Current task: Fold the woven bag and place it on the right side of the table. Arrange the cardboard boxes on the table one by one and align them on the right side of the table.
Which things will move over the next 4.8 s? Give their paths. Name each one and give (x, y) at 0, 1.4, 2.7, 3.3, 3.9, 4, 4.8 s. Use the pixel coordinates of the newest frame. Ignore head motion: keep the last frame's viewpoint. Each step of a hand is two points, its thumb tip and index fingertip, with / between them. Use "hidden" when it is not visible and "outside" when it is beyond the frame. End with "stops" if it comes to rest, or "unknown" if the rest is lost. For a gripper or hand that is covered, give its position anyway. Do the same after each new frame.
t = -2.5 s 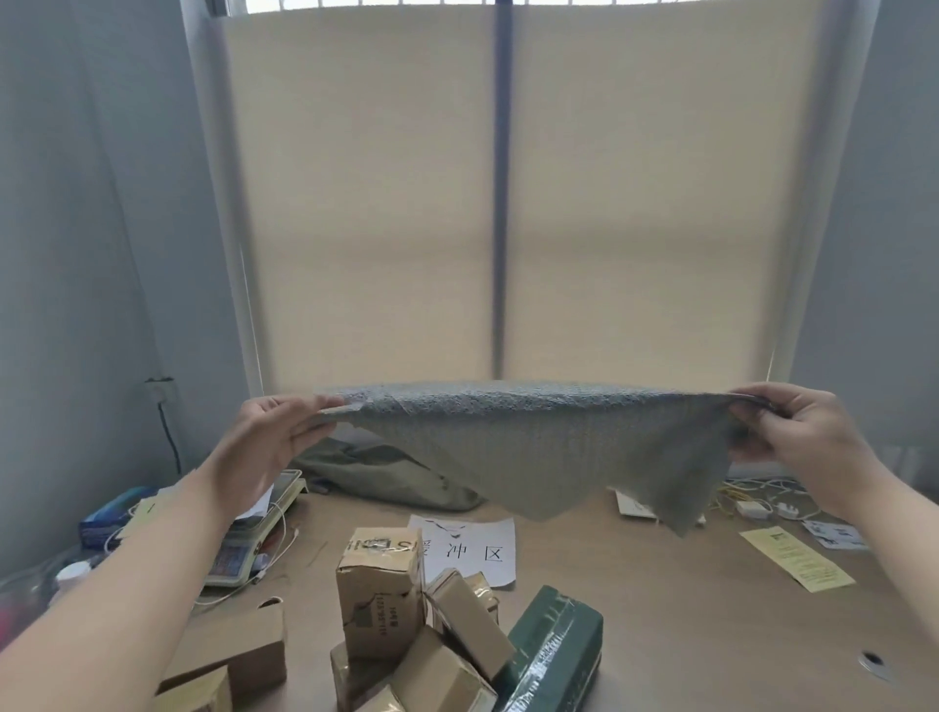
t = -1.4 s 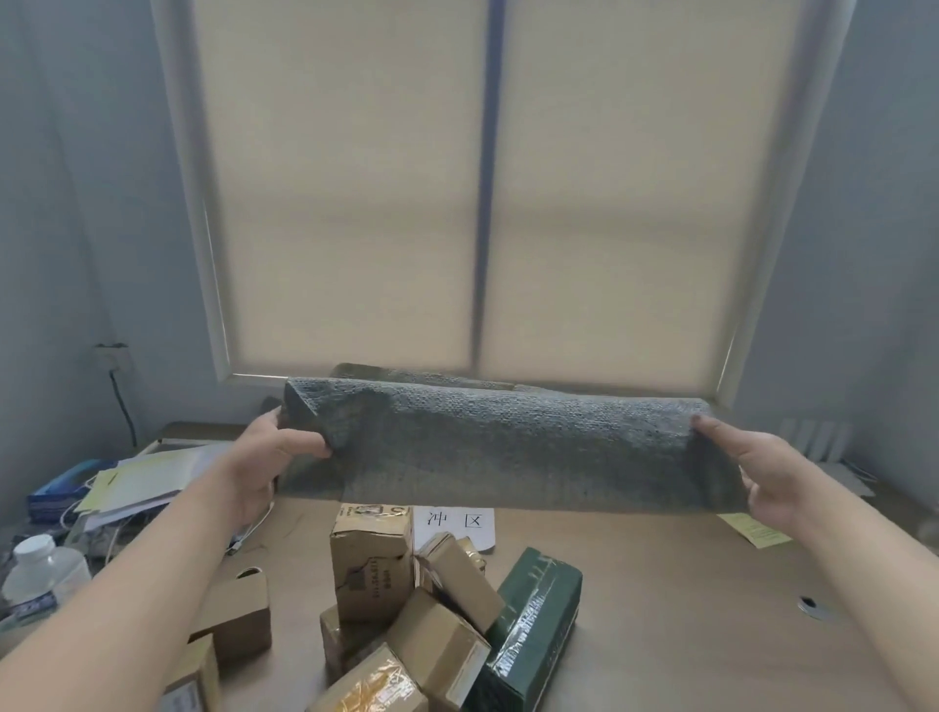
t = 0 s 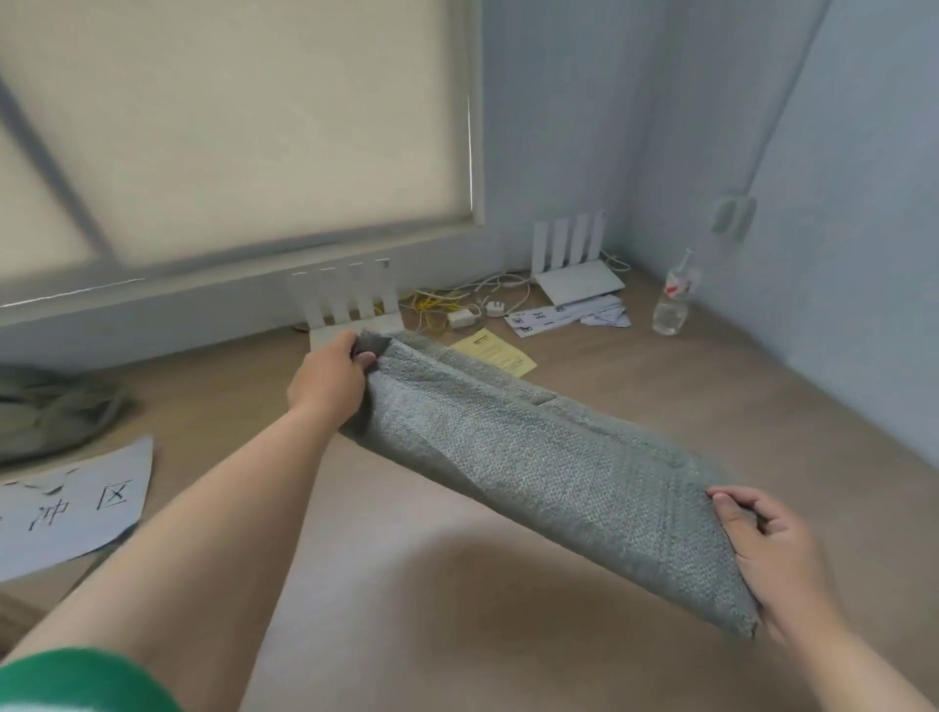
gray-green woven bag: (550, 470) (633, 508) stops
left hand: (364, 352)/(356, 360) (623, 479)/(621, 443) (542, 552)/(528, 491) outside outside outside outside
right hand: (713, 503)/(701, 502) (635, 531)/(656, 499) (647, 569)/(672, 533) outside/(206, 709) outside outside outside

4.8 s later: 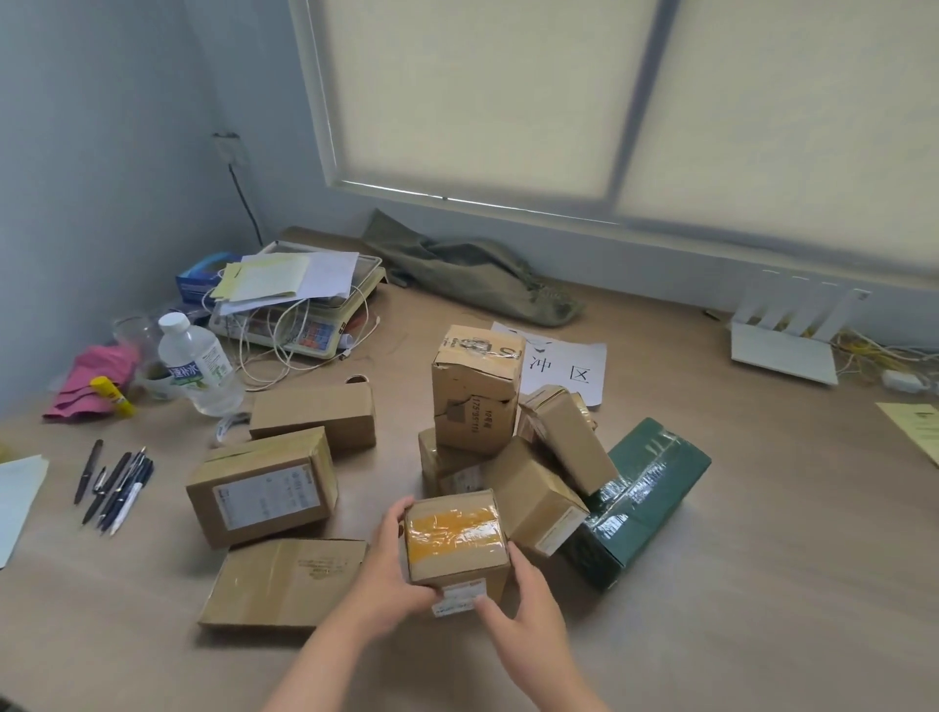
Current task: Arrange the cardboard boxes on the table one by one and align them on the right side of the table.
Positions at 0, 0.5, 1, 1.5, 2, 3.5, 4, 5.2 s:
cardboard box with orange tape: (455, 551) (469, 595) (580, 565) (770, 611) outside outside stops
left hand: (451, 607)/(423, 499) (440, 552)/(407, 501) (523, 569)/(517, 526) (778, 678)/(678, 562) outside outside/(898, 516) (781, 569)/(760, 521) (607, 485)/(561, 460)
right hand: (473, 596)/(500, 535) (501, 574)/(509, 522) (628, 583)/(638, 536) (839, 620)/(842, 610) outside outside (835, 581)/(837, 548) (610, 515)/(594, 483)

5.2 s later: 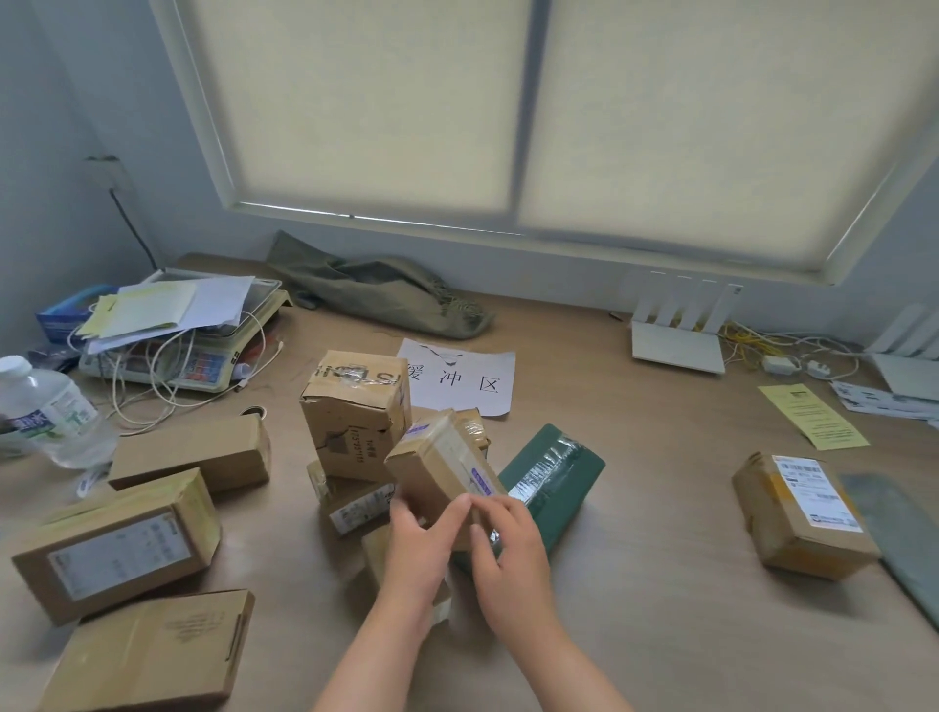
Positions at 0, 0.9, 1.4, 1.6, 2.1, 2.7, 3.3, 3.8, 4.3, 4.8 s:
narrow cardboard box with long label: (445, 473) (679, 551) (755, 571) (798, 587) (888, 674) (848, 622) stops
small cardboard box with clear tape: (384, 561) (384, 561) (384, 561) (384, 561) (384, 561) (384, 561) (384, 561) (384, 561) (403, 571) (410, 572)
left hand: (470, 498)/(433, 477) (682, 528)/(666, 515) (743, 555)/(728, 501) (803, 586)/(794, 532) (906, 708)/(897, 643) (867, 642)/(856, 604) (775, 632)/(767, 596) (489, 600)/(486, 562) (414, 607)/(394, 570) (416, 609)/(366, 573)
right hand: (475, 530)/(460, 498) (732, 663)/(762, 571) (811, 619)/(811, 550) (838, 625)/(858, 578) outside/(923, 672) (892, 652)/(870, 619) (833, 646)/(831, 607) (527, 616)/(520, 570) (417, 623)/(414, 580) (412, 621)/(408, 587)

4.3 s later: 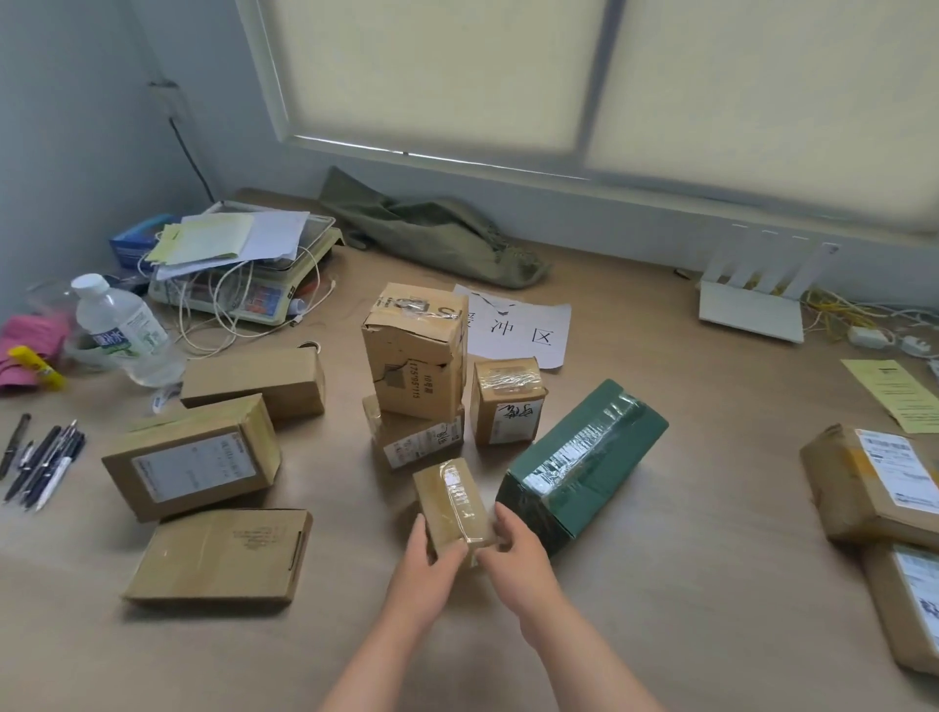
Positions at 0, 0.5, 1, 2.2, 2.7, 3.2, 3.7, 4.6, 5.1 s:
small cardboard box with clear tape: (453, 509) (464, 511) (627, 518) (804, 502) (817, 464) stops
green ONCUR box: (582, 462) (582, 462) (582, 462) (582, 462) (582, 462) (582, 462) (593, 463) (683, 489) (747, 502)
left hand: (470, 543)/(448, 506) (475, 545)/(425, 506) (643, 552)/(633, 506) (812, 526)/(804, 507) (808, 481)/(799, 470) (794, 505)/(761, 472) (560, 478)/(525, 437) (750, 582)/(635, 496) (787, 611)/(739, 508)
right hand: (474, 558)/(469, 518) (472, 555)/(470, 523) (664, 569)/(674, 528) (828, 539)/(817, 544) (820, 488)/(815, 497) (790, 509)/(770, 514) (617, 523)/(597, 494) (750, 563)/(748, 524) (846, 556)/(812, 553)

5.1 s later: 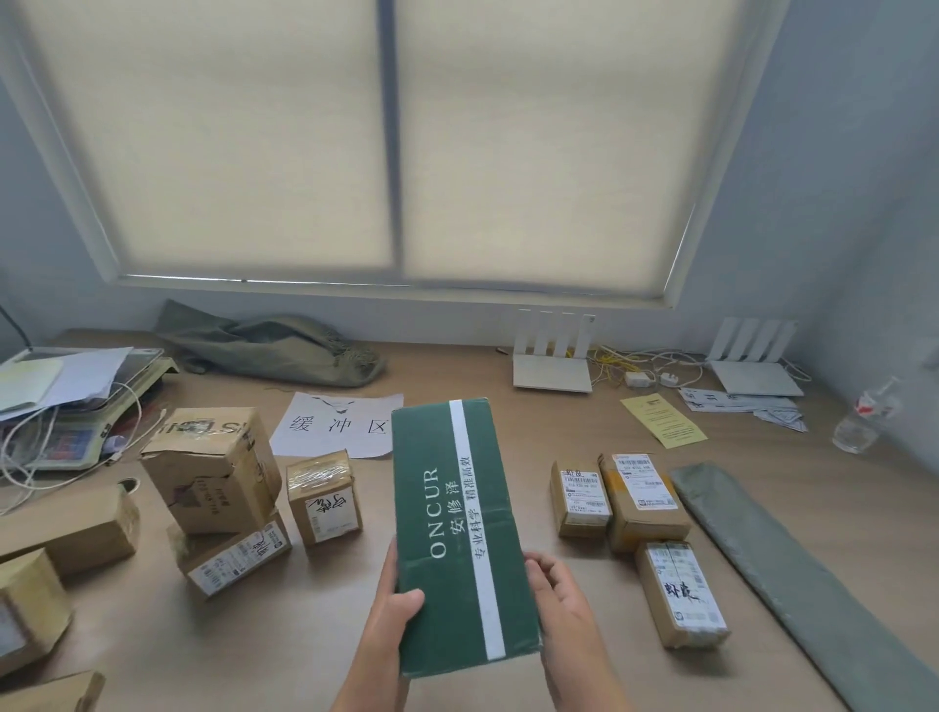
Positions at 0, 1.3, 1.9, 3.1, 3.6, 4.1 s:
green ONCUR box: (462, 536) (499, 538) (524, 579) (534, 509) stops
left hand: (433, 614)/(437, 542) (479, 586)/(473, 541) (507, 611)/(497, 571) (476, 535)/(448, 518) (293, 524)/(277, 496) (301, 513)/(296, 490)
right hand: (518, 559)/(506, 565) (515, 591)/(526, 543) (542, 628)/(549, 576) (559, 551)/(578, 526) (336, 502)/(354, 471) (333, 500)/(320, 491)

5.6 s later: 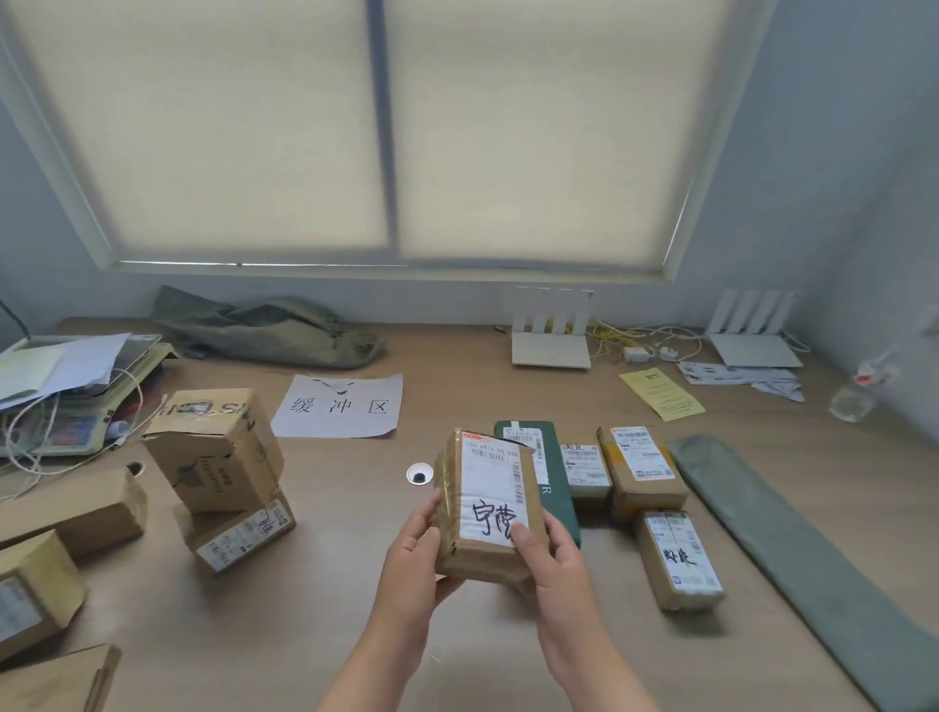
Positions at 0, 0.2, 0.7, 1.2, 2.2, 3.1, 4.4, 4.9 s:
taped cardboard box with red-cornered label: (490, 506) (548, 530) (631, 621) (618, 574) (635, 552) stops
tall cardboard box with black lettering: (214, 448) (214, 448) (214, 448) (214, 448) (214, 448) (241, 448) (339, 515) (370, 535)
left hand: (444, 532)/(458, 495) (522, 557)/(532, 526) (646, 660)/(636, 616) (627, 598)/(626, 591) (496, 622)/(499, 610) (130, 430)/(160, 427) (267, 538)/(261, 470) (287, 511)/(287, 514)
right hand: (505, 531)/(514, 502) (561, 562)/(583, 531) (661, 651)/(663, 639) (645, 603)/(642, 602) (491, 622)/(477, 633) (220, 424)/(224, 425) (331, 512)/(335, 480) (358, 543)/(374, 532)

